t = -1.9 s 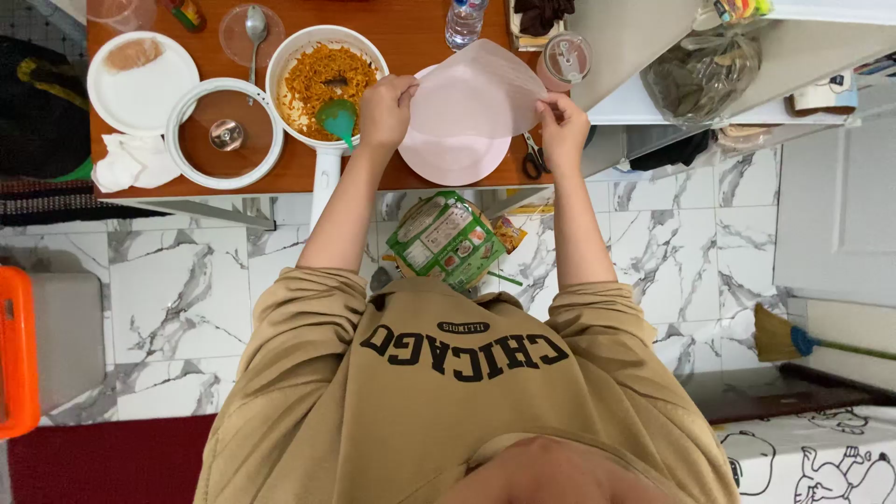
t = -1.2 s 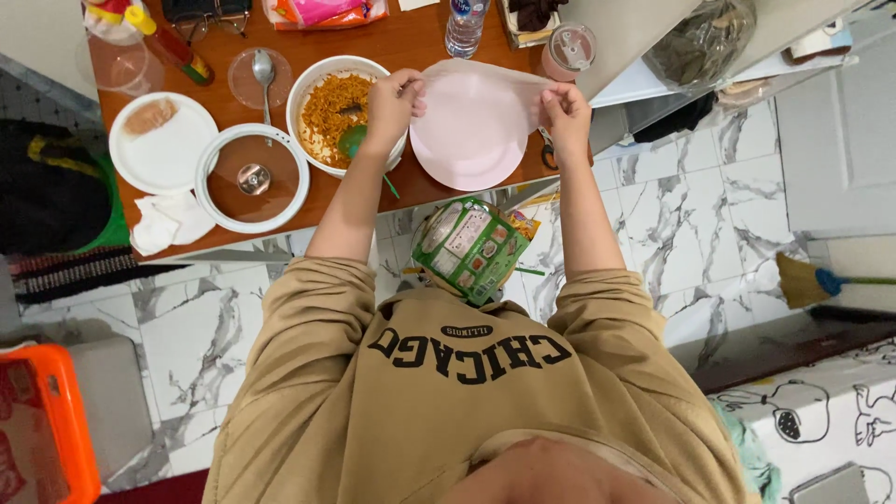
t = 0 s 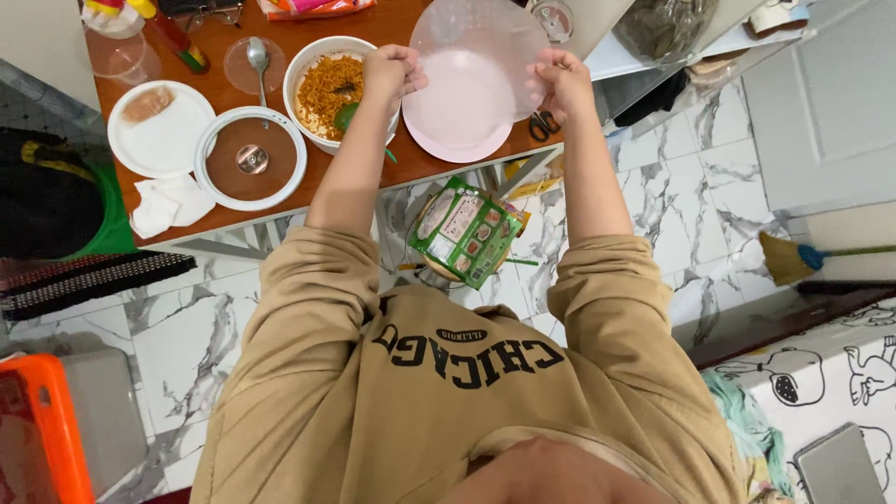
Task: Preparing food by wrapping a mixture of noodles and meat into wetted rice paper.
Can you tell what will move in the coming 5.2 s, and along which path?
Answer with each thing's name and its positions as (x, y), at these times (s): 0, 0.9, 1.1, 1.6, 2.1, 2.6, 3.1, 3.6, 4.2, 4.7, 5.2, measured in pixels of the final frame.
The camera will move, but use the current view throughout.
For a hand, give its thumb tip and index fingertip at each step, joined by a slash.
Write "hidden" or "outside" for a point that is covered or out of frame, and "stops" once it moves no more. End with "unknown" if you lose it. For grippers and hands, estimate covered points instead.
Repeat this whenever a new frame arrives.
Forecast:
translucent rice paper sheet: (477, 60) (490, 18) (493, 24) (488, 38) (468, 32) (354, 66) (280, 146) (269, 157) (275, 167) (274, 170) (278, 174)
left hand: (414, 57)/(418, 53) (420, 25)/(424, 17) (419, 17)/(422, 9) (421, 38)/(424, 31) (393, 24)/(396, 17) (268, 44)/(271, 40) (212, 149)/(214, 141) (211, 165)/(215, 159) (217, 173)/(219, 167) stops
right hand: (538, 64)/(541, 51) (545, 38)/(548, 32) (556, 32)/(559, 25) (545, 51)/(546, 47) (534, 28)/(536, 21) (415, 39)/(417, 33) (336, 135)/(333, 128) (316, 142)/(315, 123) (314, 149)/(313, 129) (312, 156)/(313, 150) (323, 176)/(324, 166)

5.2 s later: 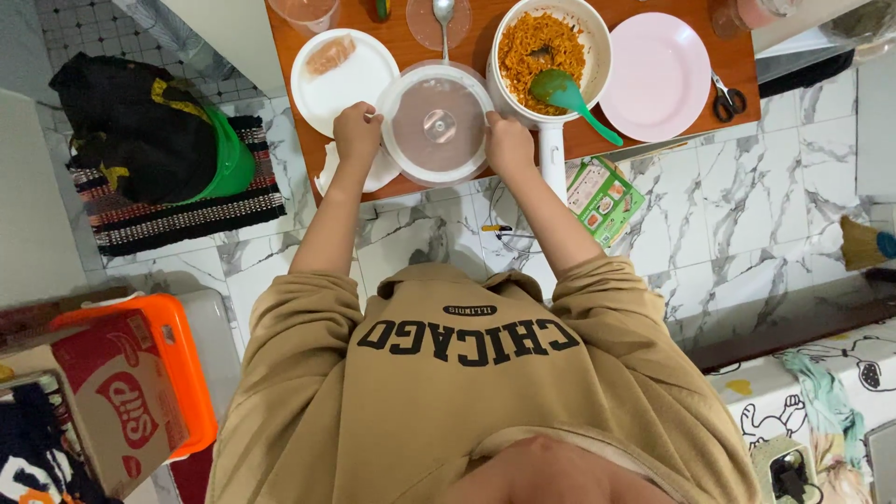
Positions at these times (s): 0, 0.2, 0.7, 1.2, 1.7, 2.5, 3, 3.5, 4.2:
translucent rice paper sheet: (437, 122) (439, 127) (444, 149) (442, 145) (450, 144) (458, 159) stops
green plastic serving spoon: (571, 101) (571, 101) (553, 118) (567, 122) (585, 94) (563, 99) (554, 106) (568, 98) (559, 102)
left hand: (381, 115)/(374, 111) (378, 108)/(378, 111) (450, 97)/(439, 95) (485, 94)/(478, 96) (490, 104)/(486, 105) (482, 115)/(484, 102) (480, 120)/(479, 111) (519, 169)/(515, 173) (589, 223)/(557, 197)
right hand: (488, 129)/(488, 118) (489, 129)/(494, 131) (554, 132)/(563, 120) (593, 145)/(590, 129) (612, 113)/(610, 102) (582, 121)/(575, 110) (561, 120)/(560, 115) (587, 118)/(587, 113) (570, 119)/(572, 108)

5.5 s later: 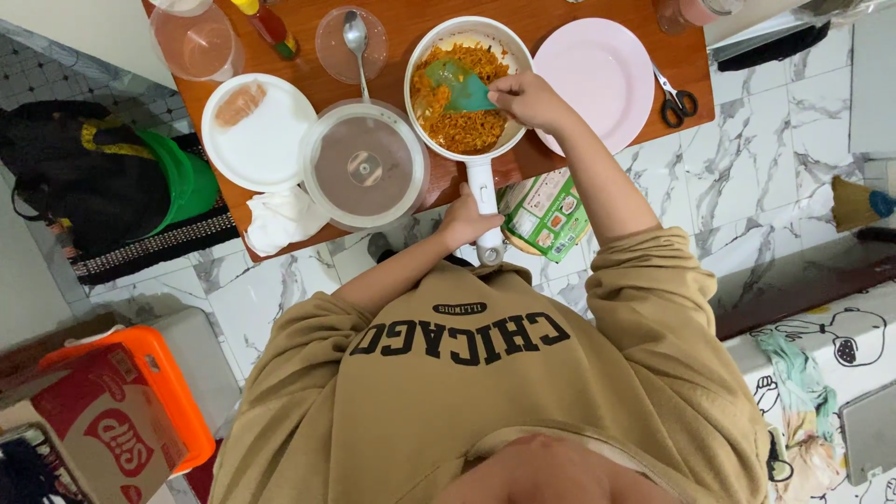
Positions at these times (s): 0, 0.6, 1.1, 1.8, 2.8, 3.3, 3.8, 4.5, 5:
green plastic serving spoon: (470, 92) (480, 95) (462, 122) (465, 119) (506, 83) (536, 56) (566, 40) (484, 45) (416, 93)
scoop of orange noodles: hidden hidden hidden hidden (459, 79) (498, 45) (522, 27) (433, 44) (379, 108)
left hand: (500, 217)/(473, 192) (501, 218)/(473, 194) (499, 217)/(472, 191) (500, 219)/(472, 194) (500, 220)/(472, 197) (503, 217)/(474, 202) (409, 170)/(407, 175) (339, 176)/(339, 180) (340, 183)/(342, 190)
right hand: (490, 97)/(485, 100) (507, 104)/(503, 98) (478, 126)/(481, 124) (477, 120)/(480, 123) (525, 88)/(518, 94) (558, 66)/(548, 74) (589, 47)/(577, 55) (509, 53)/(500, 64) (438, 95)/(443, 110)

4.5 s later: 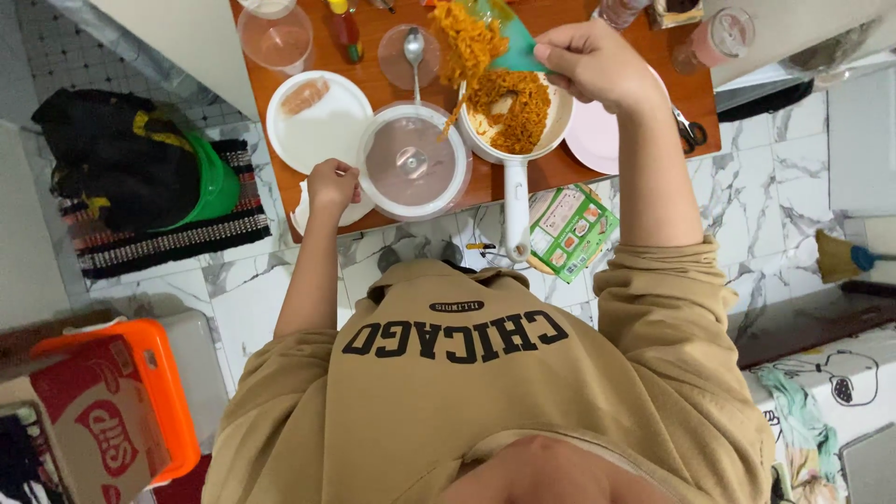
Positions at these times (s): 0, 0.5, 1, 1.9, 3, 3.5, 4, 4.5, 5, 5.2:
green plastic serving spoon: (515, 45) (444, 89) (446, 77) (442, 96) (416, 135) (413, 132) (412, 151) (407, 142) (437, 110) (501, 80)
scoop of orange noodles: (469, 39) (409, 100) (414, 92) (420, 119) (392, 140) (391, 141) (392, 137) (393, 144) stops
left hand: (356, 169)/(355, 173) (356, 176)/(356, 183) (359, 170)/(359, 176) (366, 176)/(369, 185) (369, 185)/(372, 194) stops
right hand: (537, 53)/(527, 64) (465, 92)/(467, 107) (466, 76)/(458, 84) (457, 87)/(453, 86) (451, 140)/(424, 122) (441, 142)/(423, 121) (447, 168)/(421, 141) (443, 154)/(418, 132) (460, 131)/(454, 109) (520, 105)/(520, 78)

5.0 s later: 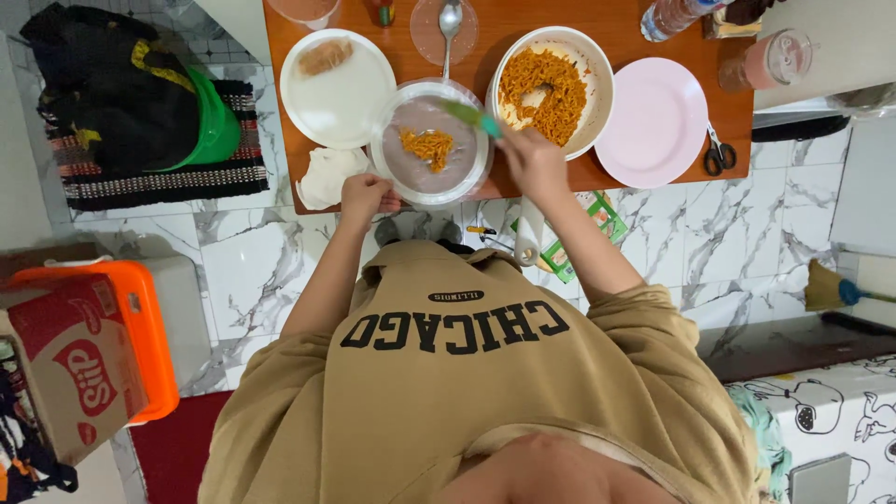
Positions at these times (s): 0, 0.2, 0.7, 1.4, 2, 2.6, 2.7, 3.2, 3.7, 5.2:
translucent rice paper sheet: (433, 144) (433, 144) (433, 144) (433, 142) (433, 143) (430, 131) stops
green plastic serving spoon: (479, 119) (549, 97) (563, 131) stops
left hand: (389, 180)/(392, 187) (389, 178)/(392, 187) (391, 179)/(392, 187) (394, 176)/(391, 181) (390, 171)/(390, 178) (409, 170)/(408, 165) (408, 163)/(407, 162) (408, 136)/(407, 136) (406, 128)/(404, 126) (410, 138)/(416, 131)
right hand: (499, 144)/(497, 121) (563, 126)/(569, 99) (587, 167)/(581, 151) (455, 215)/(461, 188) (455, 194)/(451, 185) (452, 168)/(455, 164) (453, 160)/(454, 156) (451, 129)/(452, 124) (446, 118)/(439, 105) (434, 163)/(428, 131)

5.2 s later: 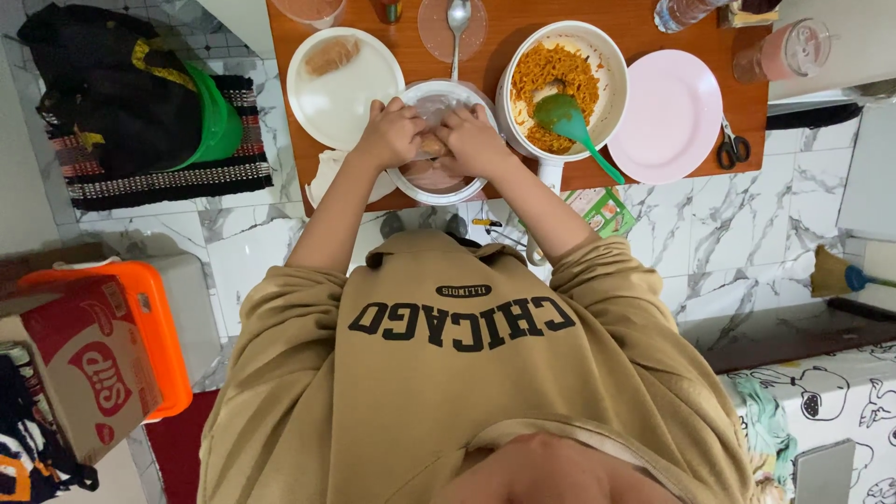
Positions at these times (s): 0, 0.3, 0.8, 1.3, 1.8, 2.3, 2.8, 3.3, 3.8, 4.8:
left hand: (416, 140)/(422, 132) (430, 172)/(424, 134) (416, 154)/(406, 127) (392, 159)/(392, 171) (391, 155)/(389, 166) (402, 153)/(398, 159) (421, 158)/(412, 161) (424, 159)/(412, 160) (428, 166)/(418, 161) (421, 174)/(424, 162)
right hand: (441, 166)/(435, 133) (439, 162)/(435, 133) (437, 165)/(428, 132) (417, 179)/(409, 145) (417, 182)/(415, 144) (418, 182)/(413, 145) (420, 180)/(417, 153) (432, 169)/(423, 143) (434, 172)/(425, 139) (467, 178)/(470, 178)

